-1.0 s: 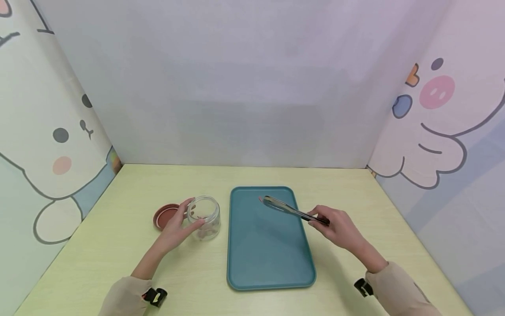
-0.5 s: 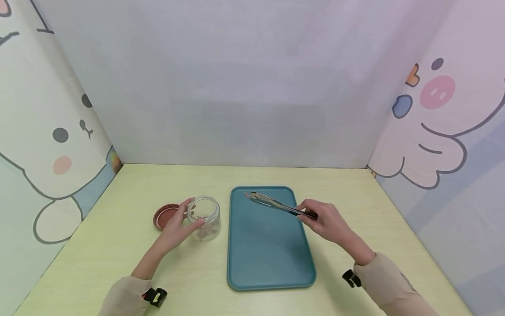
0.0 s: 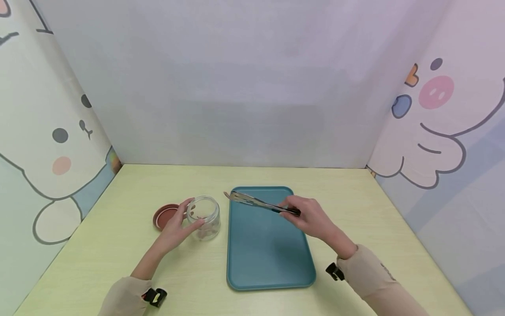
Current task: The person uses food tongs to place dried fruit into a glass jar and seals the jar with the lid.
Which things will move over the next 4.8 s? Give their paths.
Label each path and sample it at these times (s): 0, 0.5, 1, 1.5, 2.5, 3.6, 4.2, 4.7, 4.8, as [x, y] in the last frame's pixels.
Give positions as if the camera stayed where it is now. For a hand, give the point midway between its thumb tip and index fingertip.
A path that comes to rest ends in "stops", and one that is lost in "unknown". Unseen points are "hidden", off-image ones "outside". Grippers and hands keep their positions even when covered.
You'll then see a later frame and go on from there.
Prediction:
metal food tongs: [274, 208] [259, 211] [246, 213] [244, 215] [284, 221] [320, 229] [334, 229] [338, 231] [338, 231]
small dried fruit piece: [226, 194] [211, 200] [200, 205] hidden hidden hidden hidden hidden hidden
right hand: [281, 216] [264, 218] [252, 221] [249, 222] [286, 229] [323, 234] [336, 232] [340, 232] [342, 232]

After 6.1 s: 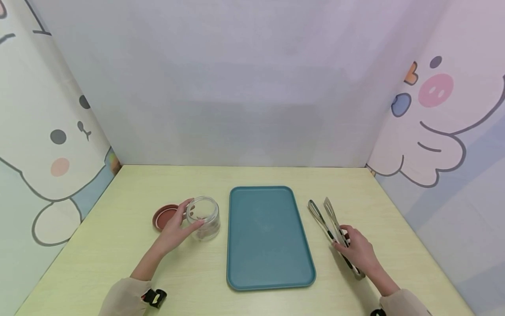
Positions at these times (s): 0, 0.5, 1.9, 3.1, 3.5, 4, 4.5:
right hand: [340, 238] [340, 240] [326, 226] [282, 224] [265, 230] [247, 235] [238, 229]

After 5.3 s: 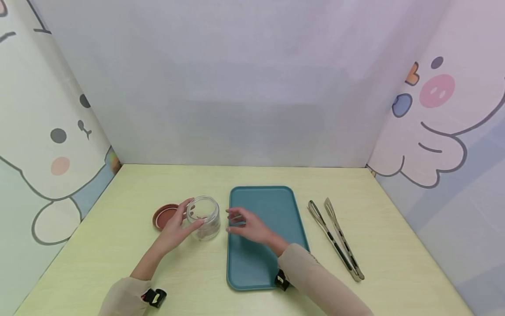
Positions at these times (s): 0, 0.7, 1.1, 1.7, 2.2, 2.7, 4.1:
left hand: [194, 212] [194, 212] [194, 212] [192, 212] [165, 203] [156, 210] [160, 221]
right hand: [226, 222] [218, 220] [216, 220] [215, 219] [216, 220] [214, 220] [204, 220]

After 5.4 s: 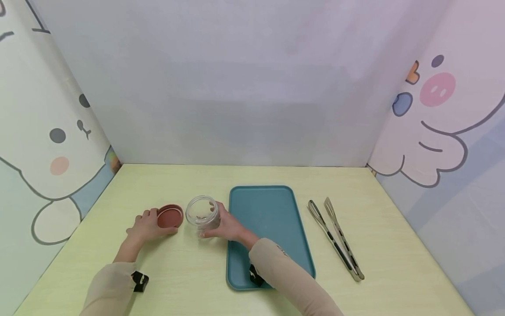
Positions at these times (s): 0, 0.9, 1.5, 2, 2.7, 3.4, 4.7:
clear glass jar: [204, 217] [210, 213] [220, 212] [226, 214] [234, 217] [237, 220] [241, 224]
red-brown jar lid: [169, 217] [168, 216] [168, 218] [168, 212] [185, 209] [186, 214] [201, 217]
left hand: [162, 224] [161, 222] [162, 223] [162, 216] [180, 214] [184, 213] [200, 213]
right hand: [203, 219] [210, 215] [220, 213] [227, 214] [235, 219] [239, 220] [241, 227]

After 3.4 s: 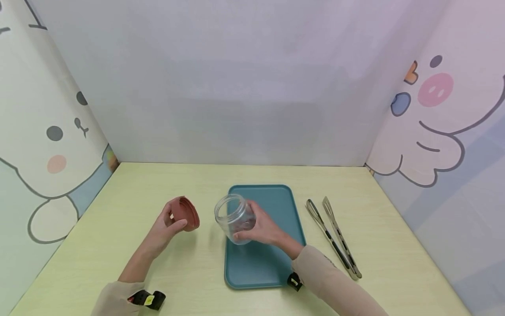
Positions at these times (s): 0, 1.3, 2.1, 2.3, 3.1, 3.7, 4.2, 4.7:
clear glass jar: [236, 219] [240, 223] [252, 221] [253, 221] [255, 222] [258, 223] stops
red-brown jar lid: [185, 213] [199, 216] [219, 219] [223, 220] [231, 221] [235, 222] [239, 223] [241, 223]
left hand: [182, 212] [199, 212] [218, 215] [223, 216] [231, 218] [236, 219] [239, 219] [240, 219]
right hand: [237, 219] [240, 226] [252, 225] [254, 225] [256, 226] stops

